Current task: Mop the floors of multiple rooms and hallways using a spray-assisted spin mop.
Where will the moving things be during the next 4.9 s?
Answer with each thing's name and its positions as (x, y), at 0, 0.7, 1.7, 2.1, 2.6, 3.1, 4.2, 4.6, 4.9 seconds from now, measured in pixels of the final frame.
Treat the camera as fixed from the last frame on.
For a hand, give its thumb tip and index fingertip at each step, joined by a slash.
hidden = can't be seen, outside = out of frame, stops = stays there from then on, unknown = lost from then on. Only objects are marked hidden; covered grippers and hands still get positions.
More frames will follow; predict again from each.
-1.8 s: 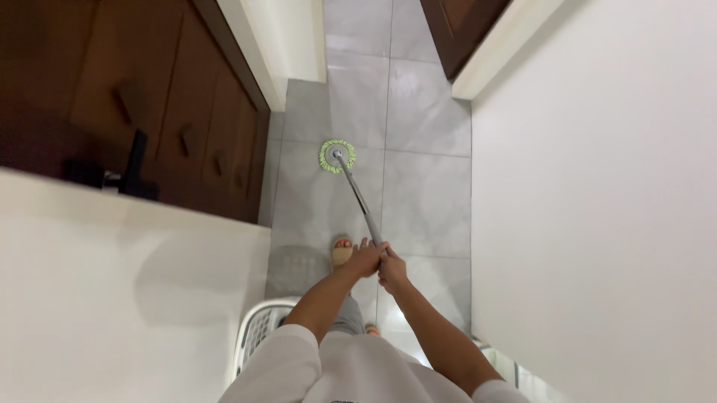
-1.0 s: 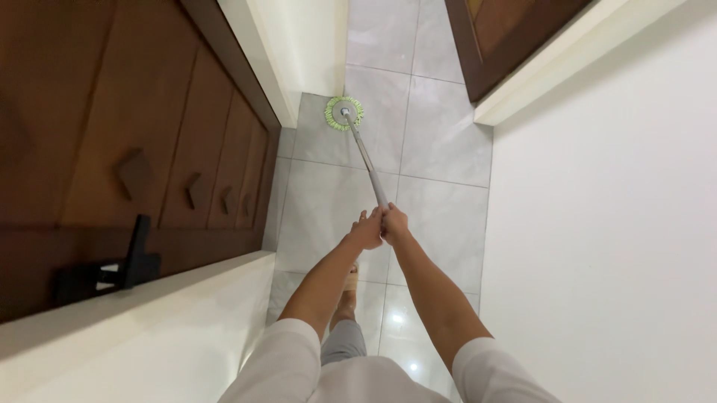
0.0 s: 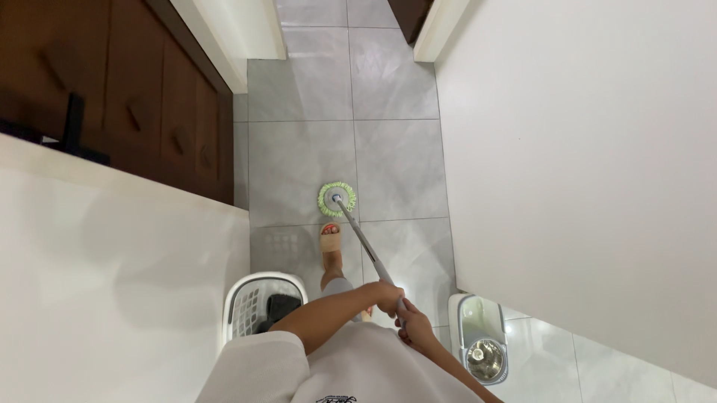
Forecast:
spin mop with green round head and grey handle: (357, 229) (331, 90) (372, 226) (380, 232) (358, 123) (364, 82) (416, 187) (410, 96) (407, 95)
left hand: (390, 320)/(397, 303) (345, 131)/(349, 132) (422, 312)/(396, 297) (427, 311)/(396, 293) (388, 170)/(385, 171) (377, 146)/(384, 122) (425, 283)/(435, 258) (414, 161)/(424, 143) (414, 158)/(422, 142)
right hand: (400, 308)/(401, 297) (354, 134)/(352, 132) (403, 308)/(401, 318) (409, 312)/(406, 322) (384, 175)/(375, 180) (384, 123)/(382, 122) (432, 267)/(437, 254) (423, 149)/(425, 143) (420, 149)/(424, 143)

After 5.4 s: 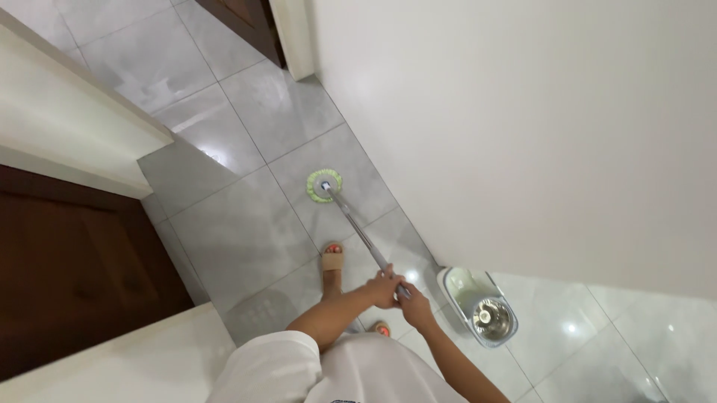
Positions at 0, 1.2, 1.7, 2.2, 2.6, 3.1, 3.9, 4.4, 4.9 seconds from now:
spin mop with green round head and grey handle: (353, 222) (326, 134) (333, 130) (414, 247) (428, 271) (401, 235) (341, 106) (398, 194) (458, 292)
left hand: (401, 309)/(405, 277) (354, 198)/(357, 177) (366, 197)/(368, 175) (470, 335)/(468, 302) (477, 357)/(483, 332) (447, 329)/(456, 313) (374, 155)/(376, 138) (447, 260)/(445, 235) (523, 384)/(517, 353)
right hand: (400, 294)/(402, 281) (355, 190)/(358, 182) (366, 187)/(369, 180) (469, 319)/(472, 302) (480, 344)/(481, 326) (457, 332)/(460, 315) (376, 149)/(379, 142) (445, 250)/(445, 238) (519, 377)/(519, 358)

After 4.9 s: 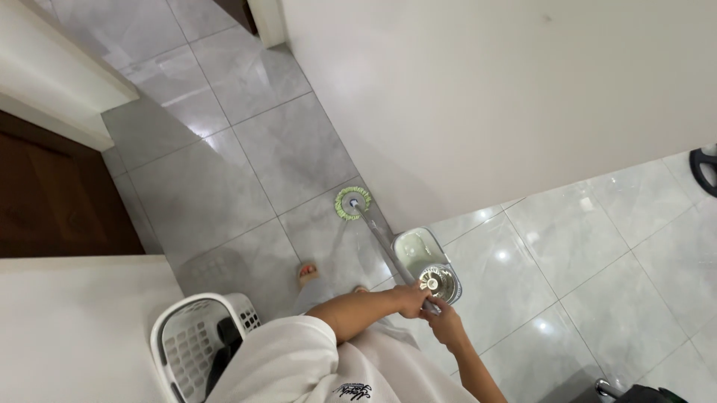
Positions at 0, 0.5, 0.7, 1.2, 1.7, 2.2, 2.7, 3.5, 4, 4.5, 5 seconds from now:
spin mop with green round head and grey handle: (379, 236) (332, 186) (331, 196) (362, 309) (343, 328) (221, 280) (214, 314) (354, 365) (260, 341) (309, 367) outside
left hand: (429, 321)/(430, 296) (360, 250)/(366, 235) (362, 263)/(367, 245) (437, 395)/(433, 361) outside/(420, 372) (291, 310)/(287, 294) (299, 322)/(287, 304) outside/(435, 380) (329, 367)/(320, 344) (395, 401)/(386, 378) outside
right hand: (421, 311)/(428, 297) (354, 251)/(362, 238) (356, 262)/(362, 249) (436, 392)/(435, 368) outside/(421, 381) (286, 319)/(282, 297) (292, 332)/(282, 313) outside/(434, 383) (325, 374)/(317, 357) outside/(386, 388) outside

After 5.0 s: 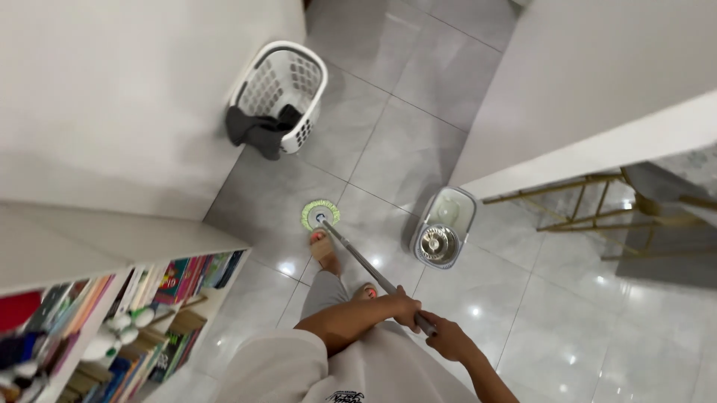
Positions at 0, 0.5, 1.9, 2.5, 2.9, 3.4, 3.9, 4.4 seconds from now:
spin mop with green round head and grey handle: (355, 253) (292, 199) (359, 201) (381, 207) (357, 144) (360, 187) (360, 242) (377, 112)
left hand: (416, 334)/(409, 315) (354, 250)/(350, 231) (428, 248)/(422, 235) (433, 288)/(433, 274) (380, 216)/(385, 200) (380, 267)/(381, 263) (363, 338)/(375, 328) (362, 185)/(383, 172)
right hand: (429, 340)/(421, 310) (352, 256)/(352, 236) (430, 251)/(427, 235) (435, 292)/(438, 279) (379, 215)/(386, 207) (375, 273)/(382, 264) (368, 343)/(377, 334) (374, 174)/(380, 174)

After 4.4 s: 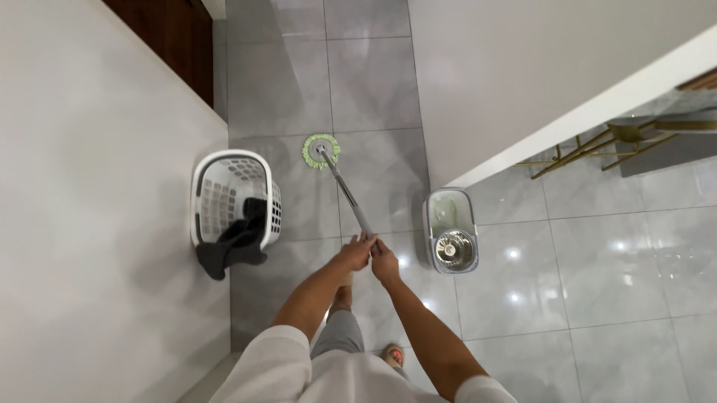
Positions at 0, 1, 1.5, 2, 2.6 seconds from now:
spin mop with green round head and grey handle: (341, 182) (389, 296) (382, 204) (389, 166) (406, 300)
left hand: (366, 257)/(377, 232) outside/(420, 386) (396, 297)/(408, 270) (401, 266)/(409, 229) outside
right hand: (372, 246)/(376, 238) outside/(432, 399) (399, 283)/(405, 273) (405, 235)/(407, 228) outside/(426, 394)

